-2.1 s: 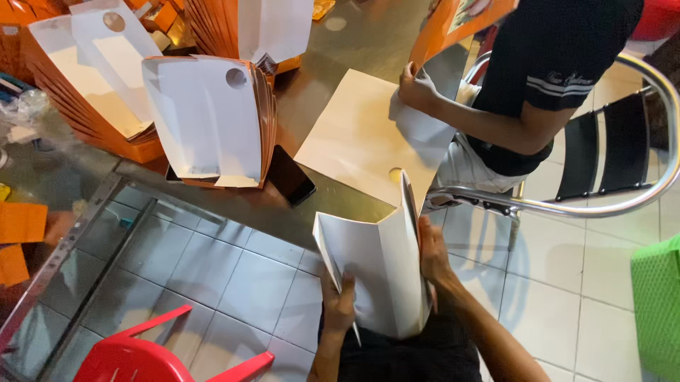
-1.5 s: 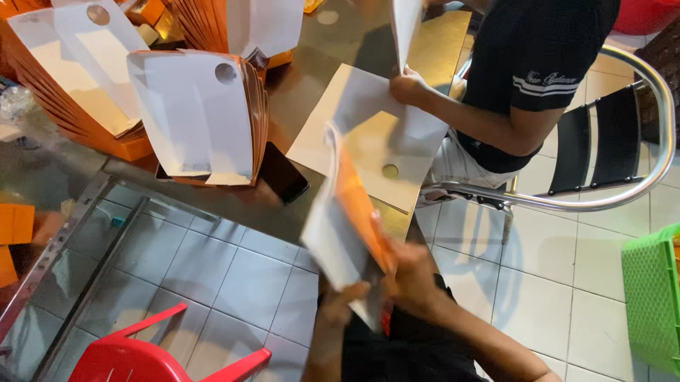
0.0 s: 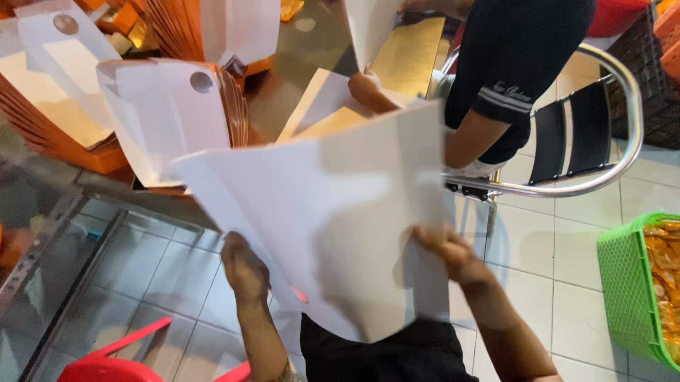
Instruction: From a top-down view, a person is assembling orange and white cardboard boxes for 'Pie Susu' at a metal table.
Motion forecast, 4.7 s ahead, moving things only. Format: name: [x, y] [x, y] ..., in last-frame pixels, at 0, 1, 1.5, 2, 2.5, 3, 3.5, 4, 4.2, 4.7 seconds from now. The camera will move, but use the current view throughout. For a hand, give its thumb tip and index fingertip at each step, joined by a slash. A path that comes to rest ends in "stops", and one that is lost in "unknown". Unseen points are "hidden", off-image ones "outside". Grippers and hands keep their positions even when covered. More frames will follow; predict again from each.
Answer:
stack of flat orange and white box blanks: [329, 218] [356, 163] [350, 179] [347, 169] [347, 163] [346, 172] [341, 169] [332, 176] [331, 174] [338, 188]
left hand: [236, 241]/[256, 254] [289, 210]/[297, 211] [256, 188]/[269, 175] [237, 191]/[252, 175] [246, 193]/[253, 197] [279, 192]/[267, 181] [289, 196]/[280, 189] [279, 201]/[237, 192] [281, 198]/[271, 193] [285, 209]/[278, 194]
right hand: [440, 234]/[422, 232] [381, 154]/[418, 105] [273, 157]/[304, 153] [301, 186]/[267, 149] [287, 170]/[288, 172] [350, 134]/[318, 103] [337, 142]/[333, 137] [349, 111]/[352, 98] [357, 129]/[354, 129] [376, 145]/[366, 144]

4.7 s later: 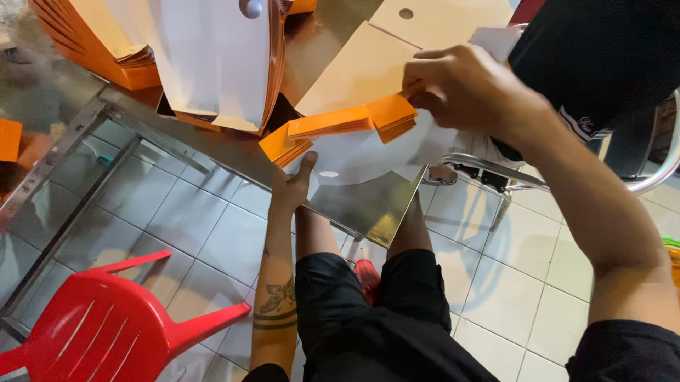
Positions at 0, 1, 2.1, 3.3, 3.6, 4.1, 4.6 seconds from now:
stack of flat orange and white box blanks: [372, 143] [378, 142] [407, 153] [432, 132] [435, 136] [441, 143] [396, 181]
left hand: [314, 157]/[307, 142] [309, 166]/[305, 154] [325, 199]/[327, 172] [354, 185]/[360, 168] [352, 207]/[364, 177] [363, 189]/[355, 170] [323, 203]/[323, 208]
right hand: [423, 103]/[413, 100] [492, 61]/[489, 82] [507, 92]/[509, 75] [373, 171]/[363, 151] [361, 162]/[370, 166] [359, 169]/[373, 170] [423, 129]/[427, 116]

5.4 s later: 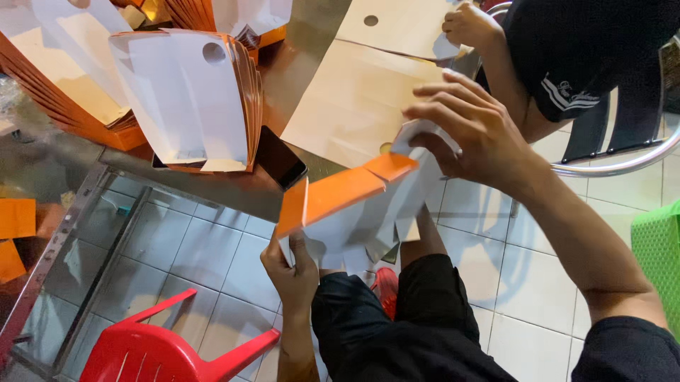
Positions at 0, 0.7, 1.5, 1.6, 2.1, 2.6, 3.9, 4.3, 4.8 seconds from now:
stack of flat orange and white box blanks: [361, 207] [359, 235] [332, 207] [327, 208] [337, 216] [347, 202] [398, 137] stops
left hand: [295, 235]/[307, 241] [313, 265]/[309, 248] [258, 237]/[253, 233] [253, 236]/[245, 237] [262, 241]/[242, 230] [258, 228]/[254, 233] [415, 225]/[418, 221] [410, 230]/[414, 221] [403, 223]/[409, 222]
right hand: [416, 141]/[408, 114] [404, 195]/[395, 181] [450, 126]/[443, 89] [445, 120]/[440, 120] [434, 158]/[428, 141] [479, 182]/[426, 143] [417, 211]/[413, 226] [418, 213]/[413, 227] [412, 217]/[409, 223]

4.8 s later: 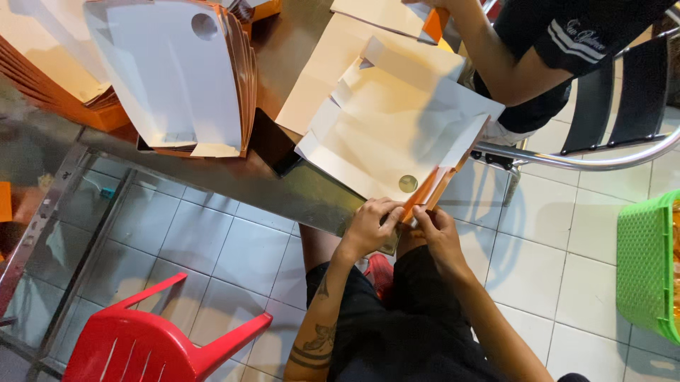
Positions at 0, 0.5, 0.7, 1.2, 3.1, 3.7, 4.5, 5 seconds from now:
stack of flat orange and white box blanks: [396, 125] [387, 124] [389, 127] [389, 128] [412, 97] stops
orange Pie Susu cardboard box: hidden hidden hidden hidden [377, 135] [436, 128] [342, 176] [352, 132]
left hand: [404, 215]/[410, 215] [400, 207]/[390, 217] [406, 193]/[387, 206] [407, 222]/[400, 221] [367, 288]/[385, 270] [400, 245]/[395, 238] [399, 216]/[398, 236] [409, 213]/[403, 214]
right hand: [413, 209]/[410, 215] [408, 214]/[405, 212] [413, 211]/[408, 206] [414, 208]/[407, 210] [457, 182]/[448, 158] [442, 211]/[438, 199] [423, 217]/[421, 214] [416, 217]/[419, 221]

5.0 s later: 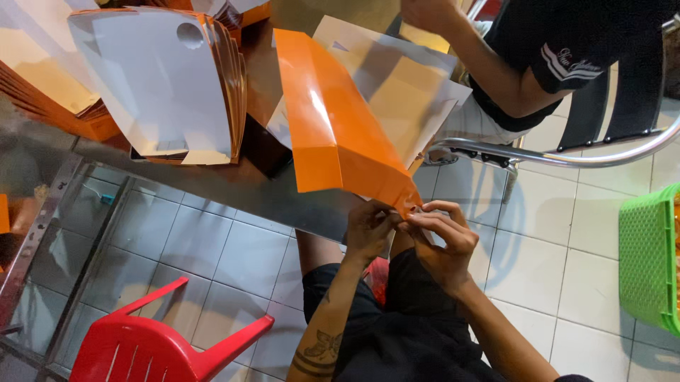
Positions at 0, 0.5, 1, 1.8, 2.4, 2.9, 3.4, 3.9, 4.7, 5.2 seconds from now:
orange Pie Susu cardboard box: [340, 138] [327, 178] [329, 177] [361, 144] [368, 156] [370, 164] [366, 166] [356, 168] [361, 159] [375, 163]
left hand: [400, 217]/[395, 218] [403, 223]/[397, 212] [383, 223]/[358, 205] [408, 231]/[408, 207] [393, 217]/[385, 211] [404, 225]/[406, 237] [397, 228]/[392, 248] [406, 227]/[412, 219] [393, 223]/[401, 223] [403, 218]/[408, 217]
right hand: [405, 222]/[408, 226] [401, 222]/[416, 221] [390, 226]/[395, 218] [401, 237]/[417, 226] [412, 228]/[415, 229] [421, 233]/[420, 227] [416, 230]/[417, 225] [412, 227]/[414, 231] [398, 224]/[423, 214] [423, 223]/[429, 220]

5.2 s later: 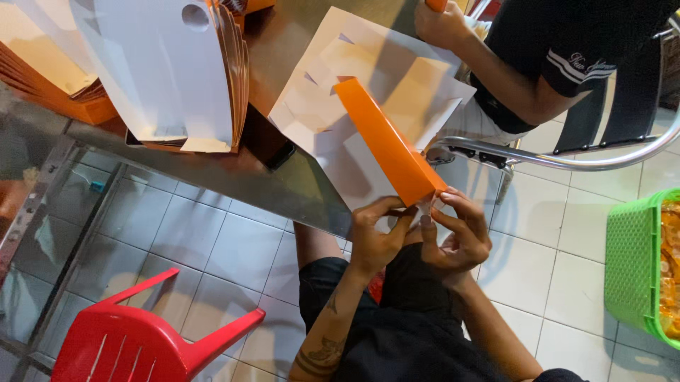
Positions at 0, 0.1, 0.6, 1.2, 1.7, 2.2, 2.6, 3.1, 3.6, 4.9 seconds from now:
orange Pie Susu cardboard box: [380, 154] [377, 154] [366, 153] [356, 156] [344, 173] [355, 173] [313, 115] [378, 142] [323, 175] [329, 183]
left hand: [407, 210]/[412, 210] [406, 213]/[415, 213] [403, 212]/[412, 207] [397, 216]/[402, 214] [396, 221]/[399, 219] [390, 244]/[407, 219] [341, 182]/[321, 154] [404, 225]/[408, 217] [381, 239]/[371, 236] [378, 231]/[387, 212]
right hand: [427, 216]/[432, 214] [422, 217]/[428, 213] [413, 218]/[420, 215] [406, 222]/[409, 222] [401, 231]/[408, 233] [400, 244]/[430, 229] [382, 259]/[399, 233] [453, 206]/[434, 226] [391, 227]/[393, 221] [402, 222]/[408, 222]

